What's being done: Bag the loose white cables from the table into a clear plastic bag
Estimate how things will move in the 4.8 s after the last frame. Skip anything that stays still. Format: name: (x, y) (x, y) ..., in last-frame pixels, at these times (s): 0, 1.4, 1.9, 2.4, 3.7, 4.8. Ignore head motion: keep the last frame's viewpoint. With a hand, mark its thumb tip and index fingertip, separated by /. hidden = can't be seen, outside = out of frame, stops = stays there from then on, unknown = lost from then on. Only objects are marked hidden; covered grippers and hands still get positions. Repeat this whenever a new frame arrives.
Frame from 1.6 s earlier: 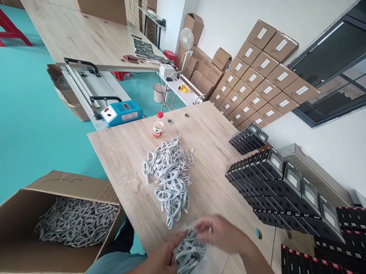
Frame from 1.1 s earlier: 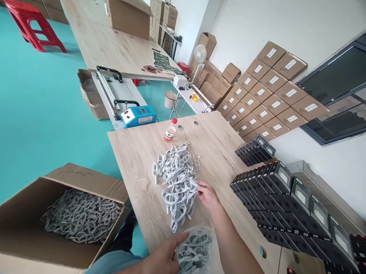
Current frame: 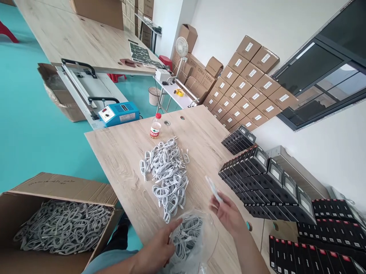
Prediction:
clear plastic bag: (190, 240) (187, 240) (184, 237) (184, 241) (180, 251) (181, 245)
coiled white cable: hidden (187, 180) (194, 194) (186, 235) hidden hidden
left hand: (179, 249)/(181, 219) (182, 254)/(190, 224) (184, 248)/(191, 223) (185, 247)/(188, 219) (169, 265)/(182, 233) (169, 264)/(181, 232)
right hand: (215, 202)/(212, 194) (195, 198)/(192, 195) (199, 194)/(199, 182) (198, 258)/(189, 235) (172, 198)/(173, 198) unknown

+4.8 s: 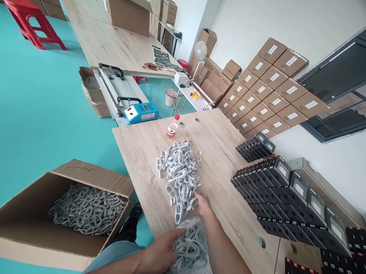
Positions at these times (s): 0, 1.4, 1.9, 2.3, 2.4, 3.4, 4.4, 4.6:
clear plastic bag: (192, 246) (192, 244) (197, 248) (198, 245) (197, 244) (218, 257) (200, 251) (218, 253)
coiled white cable: hidden (189, 197) (212, 193) (223, 196) (221, 205) hidden hidden hidden
coiled white cable: hidden hidden (184, 206) (184, 206) (184, 206) (184, 206) (189, 203) (229, 197)
left hand: (180, 262)/(192, 232) (168, 266)/(190, 234) (174, 262)/(195, 232) (178, 248)/(190, 217) (178, 243)/(188, 212) outside/(242, 258) outside (200, 268)/(218, 248)

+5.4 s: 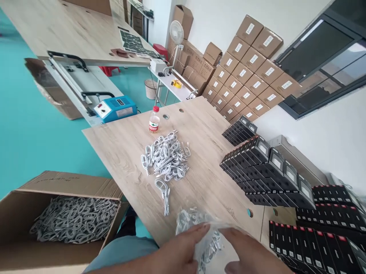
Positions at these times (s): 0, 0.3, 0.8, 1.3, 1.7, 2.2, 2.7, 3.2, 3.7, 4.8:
clear plastic bag: (206, 242) (200, 232) (193, 232) (183, 232) (199, 232) (204, 236) (201, 233) (194, 229) (199, 231) (200, 228)
coiled white cable: hidden hidden hidden (177, 173) (197, 173) (215, 164) hidden hidden hidden hidden
left hand: (194, 272)/(221, 231) (187, 259)/(204, 215) (195, 254)/(204, 232) (200, 251)/(206, 239) (184, 264)/(202, 226) (192, 260)/(208, 232) (186, 246)/(192, 215) (178, 252)/(189, 219) (197, 252)/(206, 232) (191, 251)/(198, 221)
right hand: (233, 273)/(215, 233) (209, 269)/(186, 242) (182, 172)/(184, 169) (177, 168)/(180, 165) (197, 171)/(199, 166) (219, 166)/(222, 160) (210, 209)/(204, 202) (197, 183)/(192, 179) (201, 187)/(197, 185) (199, 179)/(201, 178)

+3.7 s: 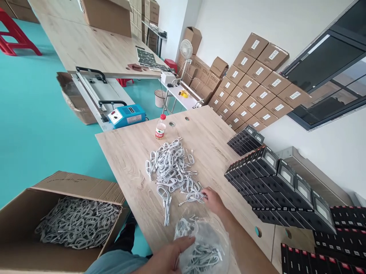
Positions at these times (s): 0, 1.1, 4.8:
left hand: (198, 268)/(210, 246) (192, 266)/(201, 233) (191, 258)/(198, 228)
right hand: (206, 197)/(201, 194) (204, 187)/(206, 187) (213, 175)/(214, 172)

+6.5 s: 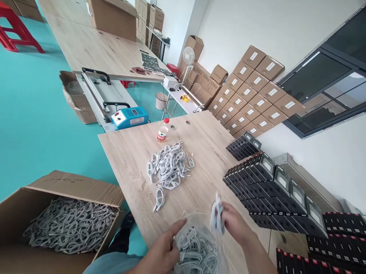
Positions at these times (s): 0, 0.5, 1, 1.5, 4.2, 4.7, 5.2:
clear plastic bag: (197, 245) (184, 244) (193, 237) (191, 242) hidden hidden (192, 226)
coiled white cable: hidden (175, 185) (200, 176) (198, 240) hidden hidden hidden
coiled white cable: hidden hidden hidden hidden hidden (186, 164) (201, 179)
left hand: (188, 247)/(190, 220) (177, 269)/(188, 240) (183, 258)/(190, 231) (182, 245)/(186, 219) unknown
right hand: (216, 216)/(212, 213) (171, 184)/(175, 181) (205, 175)/(205, 177) (208, 252)/(206, 249) (180, 164)/(185, 158) (183, 164)/(183, 159) (202, 176)/(201, 171)

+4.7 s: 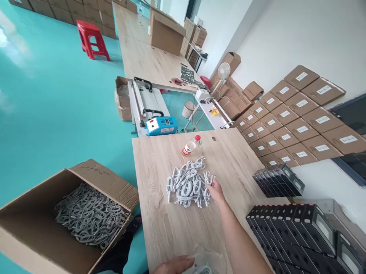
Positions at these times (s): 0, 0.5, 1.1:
coiled white cable: (208, 184) (225, 212) outside
right hand: (206, 184)/(205, 178) (229, 210)/(226, 200) outside

